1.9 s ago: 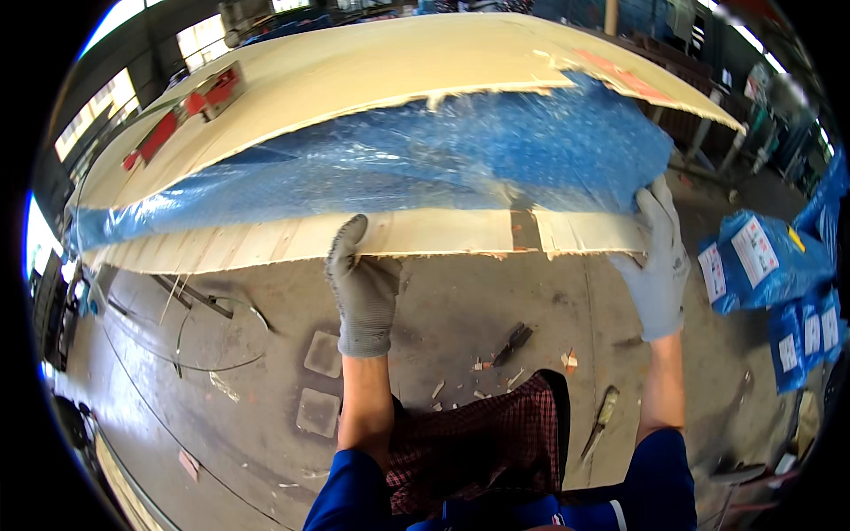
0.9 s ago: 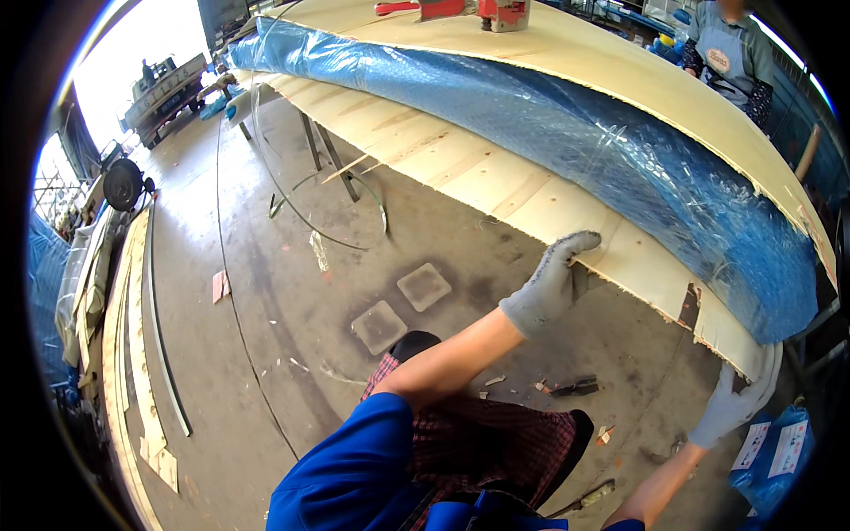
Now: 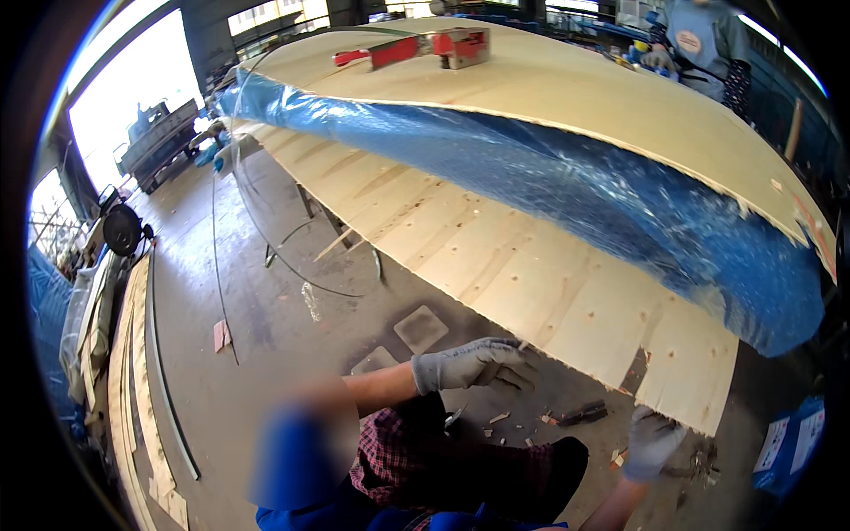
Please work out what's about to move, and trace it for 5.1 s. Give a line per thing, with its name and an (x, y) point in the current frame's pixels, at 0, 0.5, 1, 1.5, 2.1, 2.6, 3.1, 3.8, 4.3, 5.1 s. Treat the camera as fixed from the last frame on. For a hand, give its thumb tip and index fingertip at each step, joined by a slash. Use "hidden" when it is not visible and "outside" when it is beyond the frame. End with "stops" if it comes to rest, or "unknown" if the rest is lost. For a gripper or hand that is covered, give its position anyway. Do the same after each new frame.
red strapping tensioner: (432, 49) (432, 49) (432, 49) (432, 49) (449, 37) (638, 9) hidden hidden hidden outside
green plastic strap: (239, 173) (239, 173) (239, 173) (273, 102) (177, 110) outside outside outside (768, 38) hidden
crumpled clear tape: (312, 303) (312, 303) (312, 303) (332, 328) hidden hidden hidden (366, 426) hidden hidden
left hand: (521, 357)/(537, 363) (453, 394)/(465, 402) (224, 248)/(242, 264) (269, 123)/(272, 138) (123, 174)/(131, 177) unknown
right hand: (688, 413)/(681, 395) (635, 421)/(618, 409) (582, 429)/(527, 438) (437, 32)/(454, 10) (449, 67)/(442, 58) outside unknown

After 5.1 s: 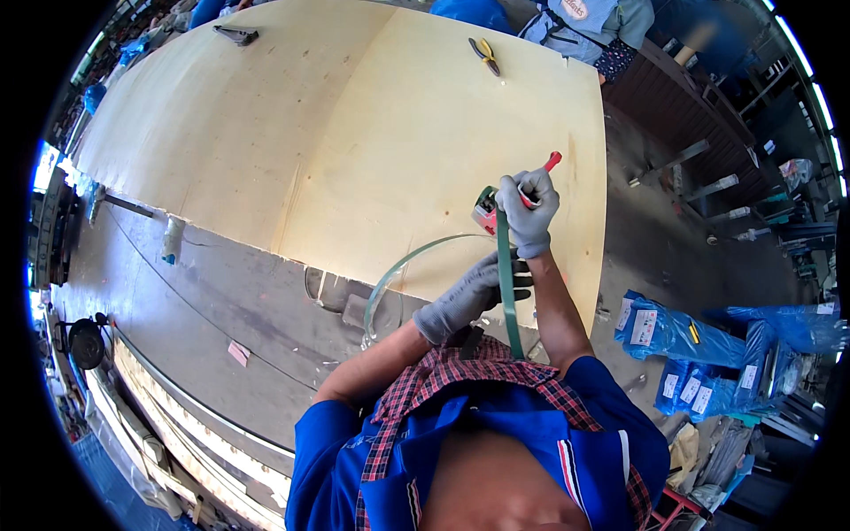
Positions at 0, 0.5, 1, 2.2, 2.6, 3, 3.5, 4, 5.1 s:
red strapping tensioner: (494, 211) (508, 216) (526, 197) (503, 258) (500, 251) (512, 258) (518, 258) (531, 220) (506, 203)
green plastic strap: (503, 259) (451, 240) (391, 183) (384, 242) (381, 244) (385, 250) (385, 236) (316, 367) (504, 379)
left hand: (509, 267)/(520, 256) (447, 212)/(449, 206) (486, 223)/(481, 186) (525, 281)/(533, 287) (534, 305)/(530, 302) (502, 285)/(495, 277) (458, 259)/(456, 255) (364, 299)/(368, 299) (469, 421)/(474, 419)
right hand: (505, 181)/(526, 195) (536, 176)/(553, 188) (539, 175)/(562, 183) (545, 225)/(549, 206) (488, 275)/(504, 272) (559, 176)/(559, 202) (588, 195)/(593, 220) (588, 144)/(587, 167) (615, 261)/(603, 262)

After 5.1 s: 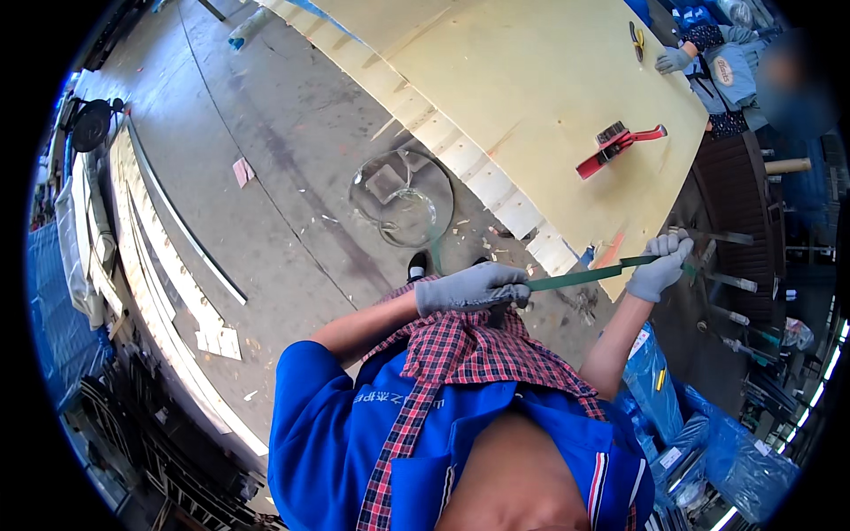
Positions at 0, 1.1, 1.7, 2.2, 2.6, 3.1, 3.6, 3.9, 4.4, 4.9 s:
green plastic strap: (564, 279) (456, 299) (437, 283) (427, 217) (411, 219) (421, 229) (417, 235) (428, 214) (450, 210) (433, 246)
crumpled clear tape: hidden hidden (350, 254) (332, 197) (312, 240) (376, 222) (403, 177) (396, 197) (400, 197) (417, 200)
left hand: (531, 295)/(525, 302) (527, 325)/(527, 320) (560, 355)/(567, 350) (501, 318)/(510, 307) (340, 196)/(361, 186) (456, 241)/(472, 238) (423, 254)/(413, 248) (422, 264)/(422, 262) (416, 279)/(429, 285) (437, 294)/(428, 248)
right hand: (688, 237)/(680, 232) (479, 270)/(475, 288) (445, 288)/(454, 283) (433, 233)/(429, 237) (487, 282)/(490, 278) (445, 222)/(449, 200) (429, 216)/(420, 221) (431, 225)/(424, 225) (440, 246)/(426, 249) (443, 235)/(436, 244)

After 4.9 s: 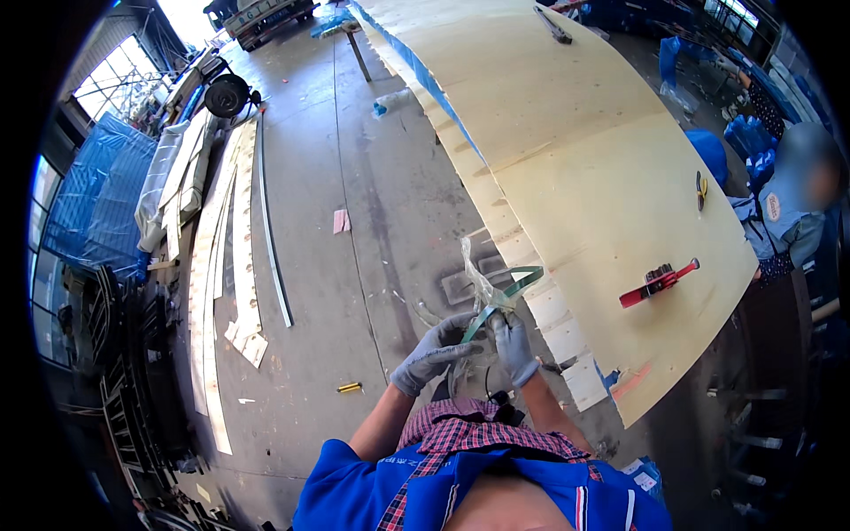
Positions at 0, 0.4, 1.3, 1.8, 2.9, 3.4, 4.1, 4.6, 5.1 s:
green plastic strap: (481, 319) (494, 305) (488, 291) (381, 178) (452, 282) (484, 305) (472, 300) (379, 345) (437, 342)
crumpled clear tape: (481, 281) (475, 281) (596, 357) (710, 448) (506, 354) (521, 361) (484, 351) (558, 431) hidden
left hand: (471, 351)/(477, 317) (462, 328)/(463, 314) (308, 243)/(315, 247) (205, 213)/(209, 217) (471, 319)/(480, 314) (479, 338)/(476, 339) (477, 332)/(473, 311) (362, 269)/(385, 264) (368, 168)/(399, 176)
right hand: (492, 315)/(484, 321) (504, 308)/(495, 316) (600, 375)/(591, 397) (705, 450)/(706, 450) (503, 359)/(521, 322) (533, 363)/(534, 343) (487, 364)/(487, 344) (563, 426)/(567, 412) (528, 407)/(540, 369)

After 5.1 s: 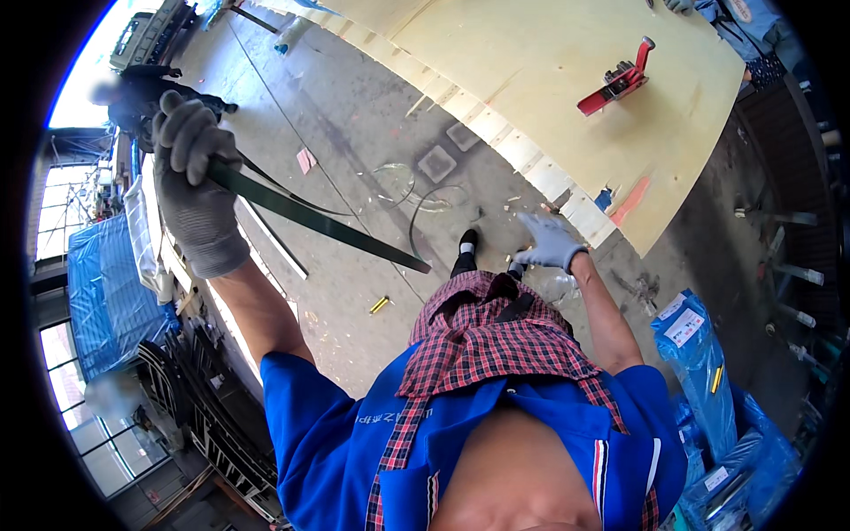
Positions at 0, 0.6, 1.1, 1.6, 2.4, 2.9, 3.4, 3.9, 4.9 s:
green plastic strap: (299, 212) (464, 166) (590, 228) outside (779, 69) (691, 14) (700, 28) (685, 24) (595, 33)
left hand: (158, 115)/(167, 105) (257, 120)/(257, 128) (563, 194)/(555, 194) outside outside (718, 21)/(712, 20) (709, 43)/(700, 42) (711, 57)/(702, 57) (620, 120)/(612, 129)
right hand: (519, 258)/(520, 212) (578, 247)/(570, 243) (615, 265)/(617, 250) (685, 356)/(681, 361) (718, 230)/(712, 224) (712, 220)/(706, 215) (700, 223)/(696, 218) (623, 223)/(614, 223) (570, 242)/(564, 241)

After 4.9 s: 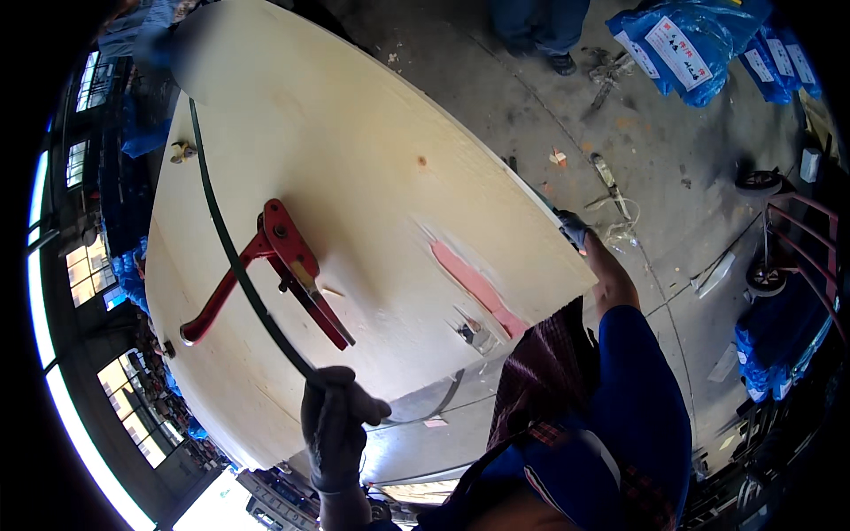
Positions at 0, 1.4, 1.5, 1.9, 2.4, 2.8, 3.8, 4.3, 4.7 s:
green plastic strap: (239, 272) (373, 318) (356, 309) (358, 255) (328, 327) (337, 319) (331, 359) (345, 271) (333, 217)
left hand: (327, 384)/(348, 369) (470, 361)/(472, 324) (469, 355)/(472, 322) (477, 317)/(492, 312) (419, 377)/(447, 341) (443, 406)/(467, 374) (452, 431)/(481, 395) (455, 329)/(464, 315) (441, 279)/(452, 269)
right hand: (550, 211)/(548, 220) (461, 380)/(452, 395) (455, 356)/(453, 379) (422, 265)/(437, 279) (330, 293)/(373, 288) (351, 246)/(396, 280) (224, 256)/(296, 293) (311, 199)/(340, 227) (180, 235)/(184, 184)

